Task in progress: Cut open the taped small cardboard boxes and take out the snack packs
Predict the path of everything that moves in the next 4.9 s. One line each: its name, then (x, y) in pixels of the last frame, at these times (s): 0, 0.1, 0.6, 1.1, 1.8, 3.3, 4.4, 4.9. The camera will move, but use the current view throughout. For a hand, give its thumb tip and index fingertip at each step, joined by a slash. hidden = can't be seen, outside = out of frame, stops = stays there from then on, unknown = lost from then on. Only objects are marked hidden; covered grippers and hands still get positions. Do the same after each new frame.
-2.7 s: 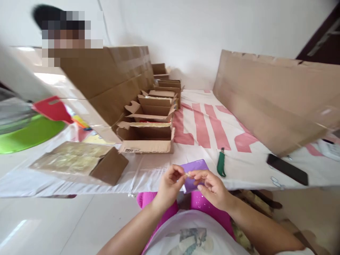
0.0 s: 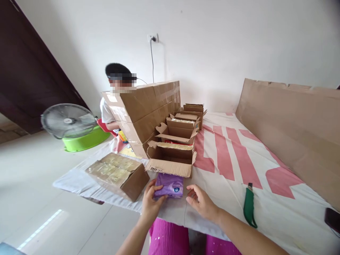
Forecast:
open small cardboard box: (171, 159) (171, 159) (171, 159) (176, 147) (180, 136) stops
purple soft pack: (169, 186) (168, 185) (172, 182) (174, 170) (178, 153) (177, 151) stops
small cardboard box with yellowish tape: (118, 176) (118, 176) (118, 176) (118, 176) (118, 176) (136, 177) (227, 191) (218, 191)
green utility knife: (249, 206) (249, 206) (249, 206) (249, 206) (249, 206) (249, 206) hidden (219, 176)
left hand: (165, 194)/(163, 189) (163, 191)/(160, 187) (169, 189)/(165, 174) (171, 177)/(168, 163) (177, 160)/(174, 148) (110, 166)/(111, 172) (187, 201)/(185, 191) (195, 199)/(195, 185)
right hand: (188, 198)/(187, 192) (190, 196)/(189, 191) (192, 200)/(189, 198) (192, 201)/(189, 199) (192, 200)/(189, 199) (195, 190)/(193, 183) (254, 204)/(259, 194) (226, 179)/(217, 170)

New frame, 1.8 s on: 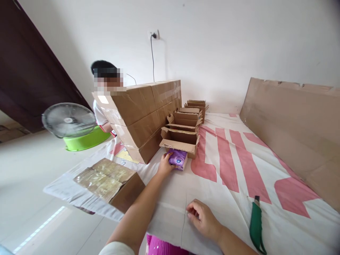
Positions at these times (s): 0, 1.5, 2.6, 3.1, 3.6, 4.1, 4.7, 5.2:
small cardboard box with yellowish tape: (110, 184) (129, 186) (230, 206) (220, 209) stops
green utility knife: (256, 225) (256, 225) hidden (222, 195) (216, 195) (229, 201) (244, 207) (251, 210)
left hand: (176, 166)/(173, 153) (99, 176)/(101, 182) (184, 220)/(183, 206) (193, 219)/(194, 202) (192, 219)/(192, 203) (192, 218)/(192, 202) stops
right hand: (191, 215)/(187, 214) (195, 205)/(192, 195) (262, 223)/(267, 210) (232, 199)/(220, 186) (230, 195)/(217, 190) (245, 200)/(229, 197) (265, 207)/(244, 202) (272, 210)/(255, 207)

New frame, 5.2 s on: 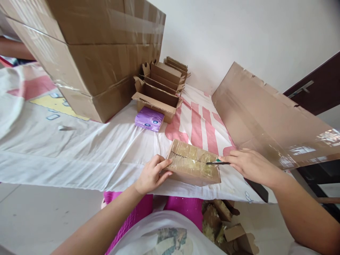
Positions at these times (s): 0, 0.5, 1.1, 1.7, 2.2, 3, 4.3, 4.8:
green utility knife: (218, 162) (216, 162) (226, 165) (232, 171) hidden hidden (225, 187) (225, 187)
left hand: (170, 171)/(172, 160) (170, 170)/(173, 160) (170, 170)/(172, 159) (163, 169)/(172, 161) (160, 165)/(161, 161) (169, 158)/(167, 155) (164, 197)/(158, 196) (173, 194)/(168, 193)
right hand: (231, 161)/(220, 160) (230, 161)/(219, 160) (234, 164)/(222, 161) (231, 168)/(227, 163) unknown

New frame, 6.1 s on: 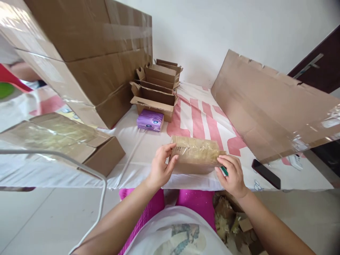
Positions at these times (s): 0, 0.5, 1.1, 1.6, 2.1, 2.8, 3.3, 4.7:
left hand: (176, 156)/(175, 145) (175, 155)/(177, 147) (176, 155)/(178, 149) (175, 156)/(178, 149) (175, 156)/(177, 151) (174, 156)/(177, 151) stops
right hand: (218, 168)/(218, 160) (204, 158)/(200, 153) (196, 153)/(193, 157) (199, 144)/(198, 146) (225, 131)/(224, 131) (231, 168)/(226, 169) (226, 168)/(219, 168) (220, 147)/(220, 149)

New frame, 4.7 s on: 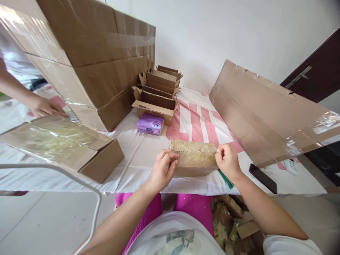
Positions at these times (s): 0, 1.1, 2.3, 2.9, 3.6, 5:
small cardboard box with yellowish tape: (194, 158) (199, 161) (199, 163) (198, 159) (198, 159) (194, 162)
left hand: (175, 160)/(178, 157) (181, 194)/(188, 174) (181, 184)/(186, 175) (182, 170)/(182, 156) (174, 158)/(174, 148) (175, 182)/(160, 143)
right hand: (219, 151)/(219, 152) (227, 148)/(228, 151) (236, 169)/(233, 169) (239, 176)/(232, 170) (221, 156)/(219, 155) (195, 167)/(186, 154)

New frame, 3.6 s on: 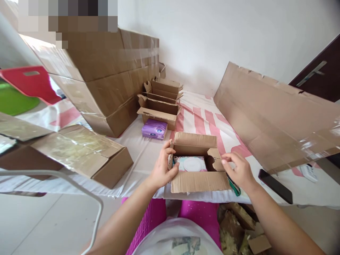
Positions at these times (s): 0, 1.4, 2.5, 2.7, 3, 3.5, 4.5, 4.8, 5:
small cardboard box with yellowish tape: (198, 165) (195, 167) (161, 138) (163, 138) (161, 138) (154, 133) (155, 118) stops
pink and white wipes pack: (191, 164) (188, 165) (155, 138) (155, 137) (155, 134) (206, 136) (194, 175) (194, 174) (196, 171)
left hand: (176, 163)/(175, 154) (177, 188)/(162, 148) (179, 163)/(180, 157) (180, 154)/(180, 151) (177, 154)/(178, 150) (163, 147)/(158, 146) (168, 142)/(164, 138) (179, 162)/(174, 170) (185, 169)/(181, 171)
right hand: (224, 161)/(222, 161) (199, 172)/(189, 159) (163, 141)/(164, 136) unknown

